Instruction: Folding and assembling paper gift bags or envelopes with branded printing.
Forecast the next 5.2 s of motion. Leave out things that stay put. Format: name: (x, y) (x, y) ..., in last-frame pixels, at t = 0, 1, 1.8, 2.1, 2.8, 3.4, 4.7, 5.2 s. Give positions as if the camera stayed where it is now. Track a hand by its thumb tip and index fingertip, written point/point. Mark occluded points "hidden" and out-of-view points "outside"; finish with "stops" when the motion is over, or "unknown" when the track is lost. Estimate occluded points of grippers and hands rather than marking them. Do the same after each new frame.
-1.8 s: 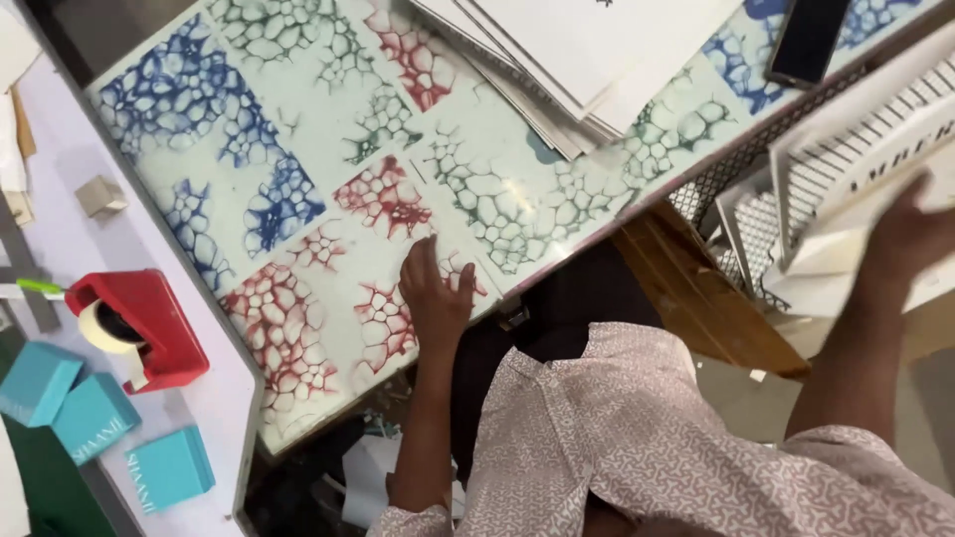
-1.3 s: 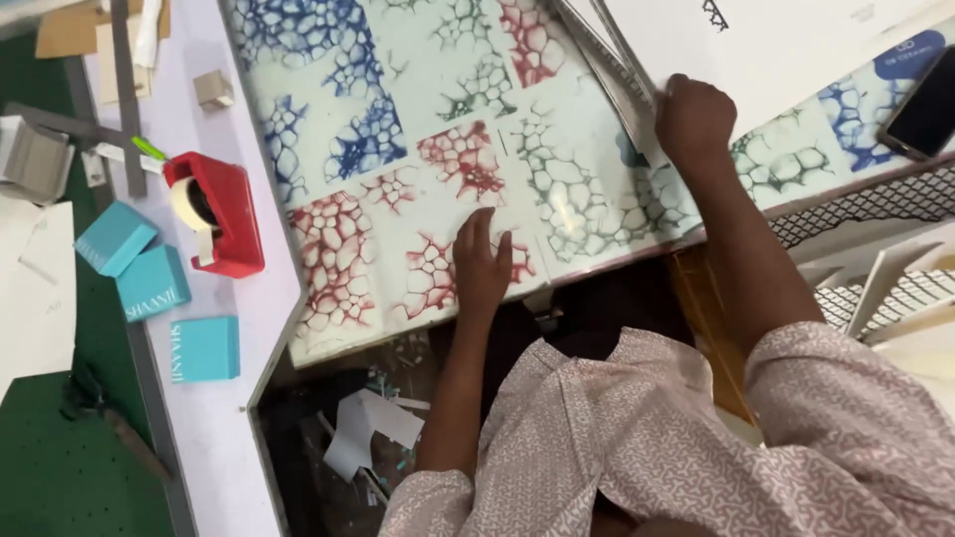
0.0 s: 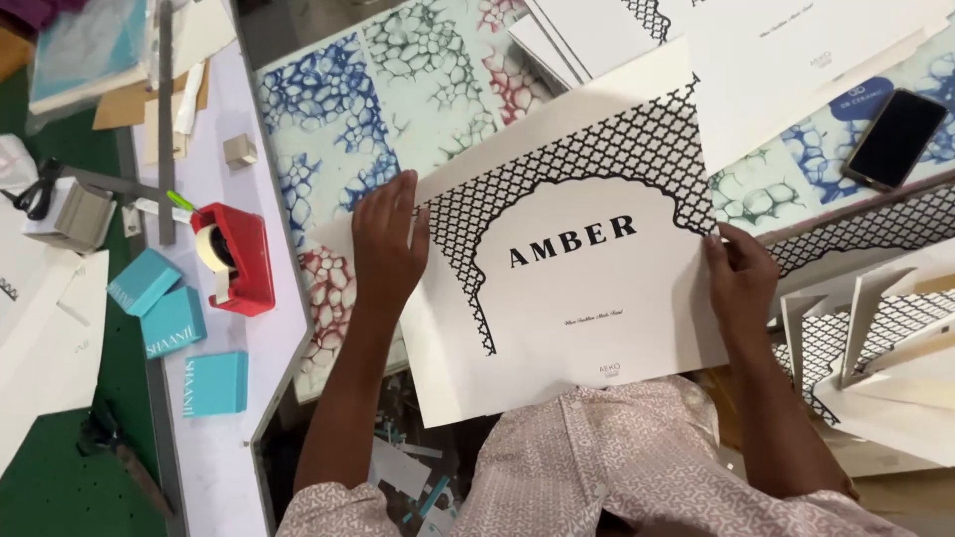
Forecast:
white AMBER paper bag sleeve: (560, 246) (492, 269) (460, 264) (370, 273) (408, 228) (413, 251) (478, 206) (499, 200)
left hand: (420, 208)/(406, 171) (370, 213)/(364, 236) (470, 388)/(428, 391) (482, 440)/(442, 408) (507, 343)/(447, 302) (486, 324)/(455, 300) (517, 356)/(479, 369) (531, 435)/(487, 431)
right hand: (707, 237)/(715, 224) (628, 208)/(646, 182) (496, 282)/(526, 275) (500, 470)/(525, 372) (642, 238)/(615, 211) (652, 278)/(642, 251) (587, 308)/(577, 297) (501, 359)/(522, 324)

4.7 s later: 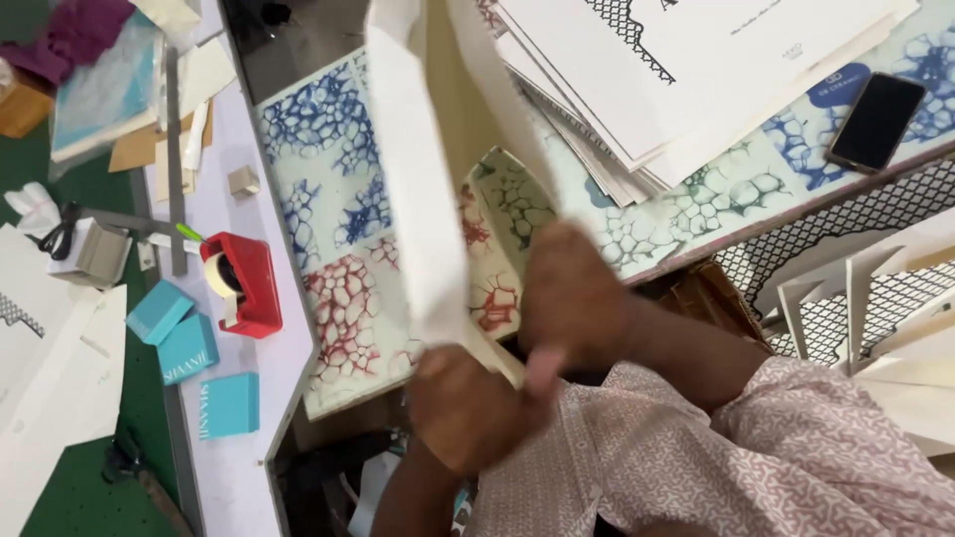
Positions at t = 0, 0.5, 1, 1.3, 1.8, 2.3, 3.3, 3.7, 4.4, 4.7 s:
white AMBER paper bag sleeve: (455, 194) (465, 195) (465, 310) (451, 311) (460, 332) (352, 224) (458, 240) (468, 231) (462, 229) (462, 223)
left hand: (512, 350)/(477, 367) (532, 430)/(488, 427) (323, 415)/(272, 398) (343, 397)/(287, 401) (421, 480)/(381, 466) unknown
right hand: (571, 293)/(567, 287) (493, 348)/(513, 316) (608, 104)/(636, 140) (574, 178)/(591, 161) (584, 214)/(548, 181) (610, 173)/(597, 149) (627, 281)/(601, 241) (619, 288)/(602, 245) (547, 227)/(559, 186) (549, 226)/(557, 187)

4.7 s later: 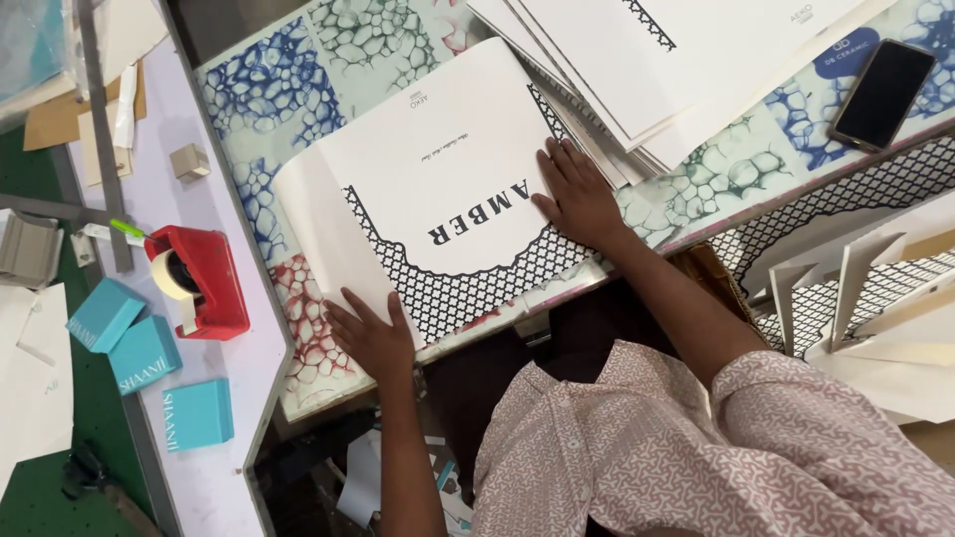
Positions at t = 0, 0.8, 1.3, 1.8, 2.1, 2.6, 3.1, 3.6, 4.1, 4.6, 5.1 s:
white AMBER paper bag sleeve: (440, 197) (451, 219) (467, 223) (456, 237) (448, 228) (444, 223) (445, 221) (433, 226) (435, 218) (439, 217) (442, 228)
left hand: (393, 294)/(340, 289) (345, 231)/(287, 240) (366, 239)/(315, 244) (349, 246)/(298, 250) (355, 259)/(309, 258) (377, 344)/(339, 327) (390, 336)/(366, 303) (334, 331)/(318, 317) (354, 331)/(335, 320) (354, 337)/(355, 342) (365, 333)/(358, 327)
right hand: (534, 195)/(542, 152) (522, 182)/(518, 144) (501, 112)/(514, 65) (521, 172)/(533, 123) (554, 219)/(570, 168) (550, 216)/(564, 172) (557, 229)/(551, 192) (581, 183)/(586, 154) (563, 204)/(564, 201) (571, 215)/(592, 167) (619, 233)/(719, 147)

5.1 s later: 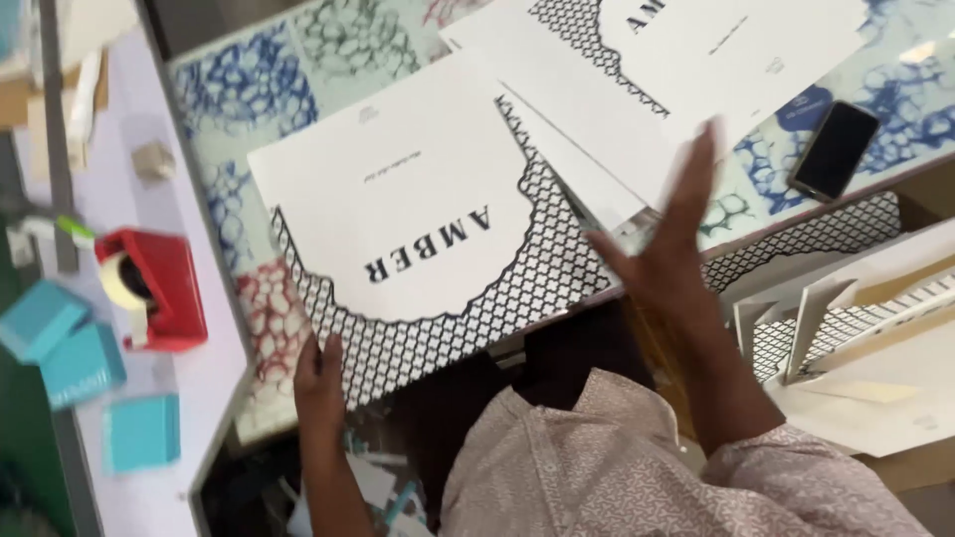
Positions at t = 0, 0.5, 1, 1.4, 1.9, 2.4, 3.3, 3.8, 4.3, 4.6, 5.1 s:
white AMBER paper bag sleeve: (418, 231) (413, 237) (411, 234) (389, 243) (406, 239) (407, 248) (425, 251) (428, 247) (423, 253) (424, 256) (412, 248)
left hand: (338, 338)/(330, 332) (325, 349)/(327, 343) (330, 350)/(340, 365) (336, 354)/(340, 338) (323, 309)/(331, 299) (313, 314)/(304, 299) (375, 278)/(342, 245) (359, 227)/(320, 197) (357, 223)/(315, 199) (343, 218)/(296, 202) (484, 324)/(437, 282)
right hand: (594, 236)/(689, 155) (673, 210)/(797, 143) (537, 216)/(539, 208) (504, 228)/(520, 196) (505, 205)/(523, 181) (474, 206)/(491, 189) (446, 216)/(441, 165) (419, 181)/(425, 129) (427, 179)/(438, 134) (485, 269)/(484, 226) (489, 277)/(489, 229)

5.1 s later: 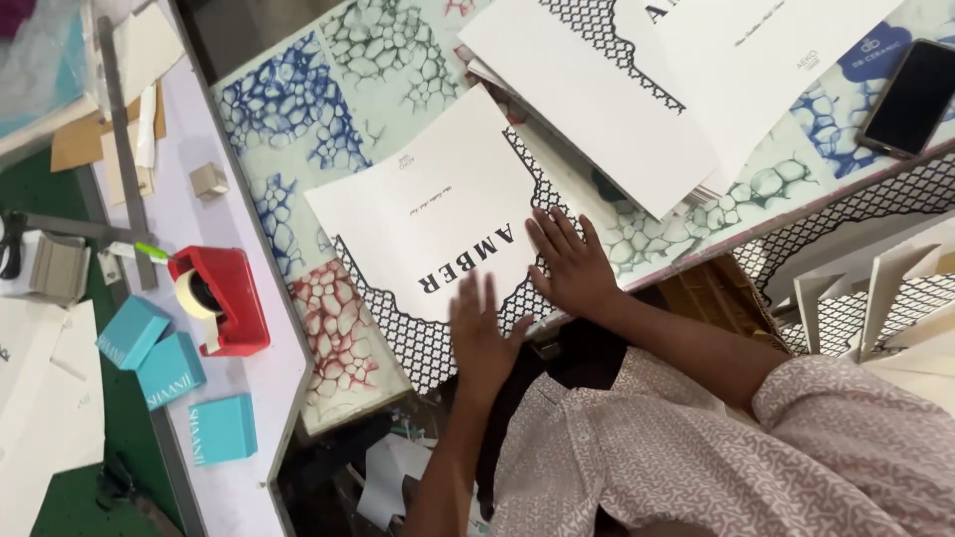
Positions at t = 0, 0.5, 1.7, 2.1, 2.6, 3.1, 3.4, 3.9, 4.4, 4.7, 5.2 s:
white AMBER paper bag sleeve: (455, 239) (448, 226) (472, 189) (478, 245) (492, 248) (477, 261) (460, 243) (441, 286) (485, 259) (462, 253) (444, 242)
left hand: (527, 314)/(480, 273) (443, 317)/(394, 298) (483, 314)/(487, 283) (511, 261)/(475, 213) (520, 260)/(470, 189) (508, 273)/(452, 209) (500, 272)/(441, 246) (453, 258)/(425, 229) (432, 217)/(426, 220) (517, 274)/(485, 249) (501, 267)/(491, 255)
right hand: (532, 267)/(532, 219) (549, 238)/(565, 194) (673, 178)/(644, 166) (613, 230)/(604, 197) (612, 193)/(605, 168) (521, 256)/(489, 211) (465, 294)/(431, 245) (481, 354)/(440, 321) (556, 302)/(549, 267) (558, 247)/(571, 247) (565, 322)/(570, 298)

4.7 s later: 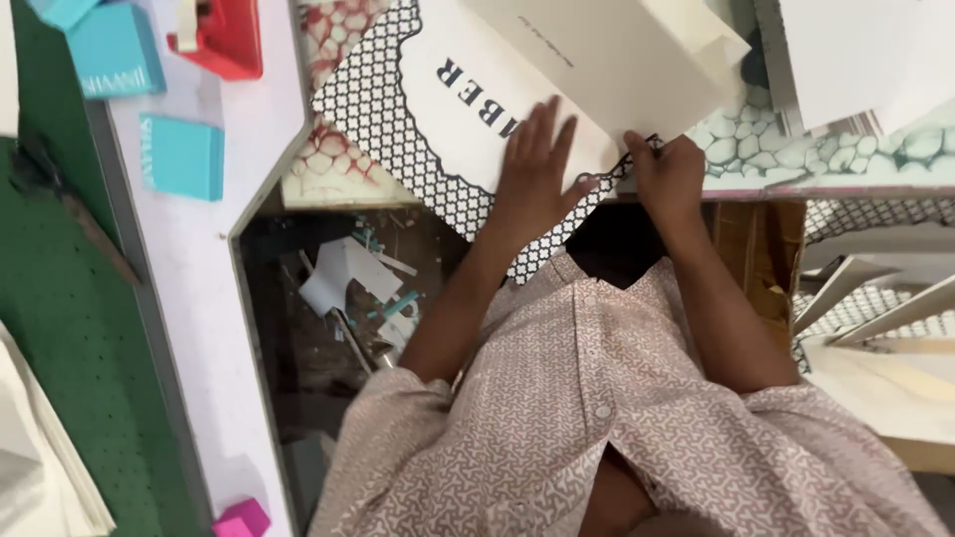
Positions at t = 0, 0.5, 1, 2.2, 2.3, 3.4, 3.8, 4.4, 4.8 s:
white AMBER paper bag sleeve: (522, 97) (513, 71) (491, 78) (508, 67) (508, 67) (521, 48) (517, 62) (506, 64) (522, 37)
left hand: (580, 153)/(559, 105) (576, 135)/(572, 116) (588, 170)/(572, 109) (628, 216)/(653, 160) (620, 206)/(627, 162) (539, 208)/(541, 189) (572, 151)/(581, 95) (581, 148)/(576, 98) (552, 127)/(551, 73)
right hand: (627, 144)/(637, 151) (584, 228)/(603, 205) (568, 236)/(588, 212) (646, 179)/(644, 158) (652, 181)/(647, 171) (618, 204)/(623, 178) (601, 186)/(610, 82) (591, 101)/(611, 59) (549, 120)/(577, 60)

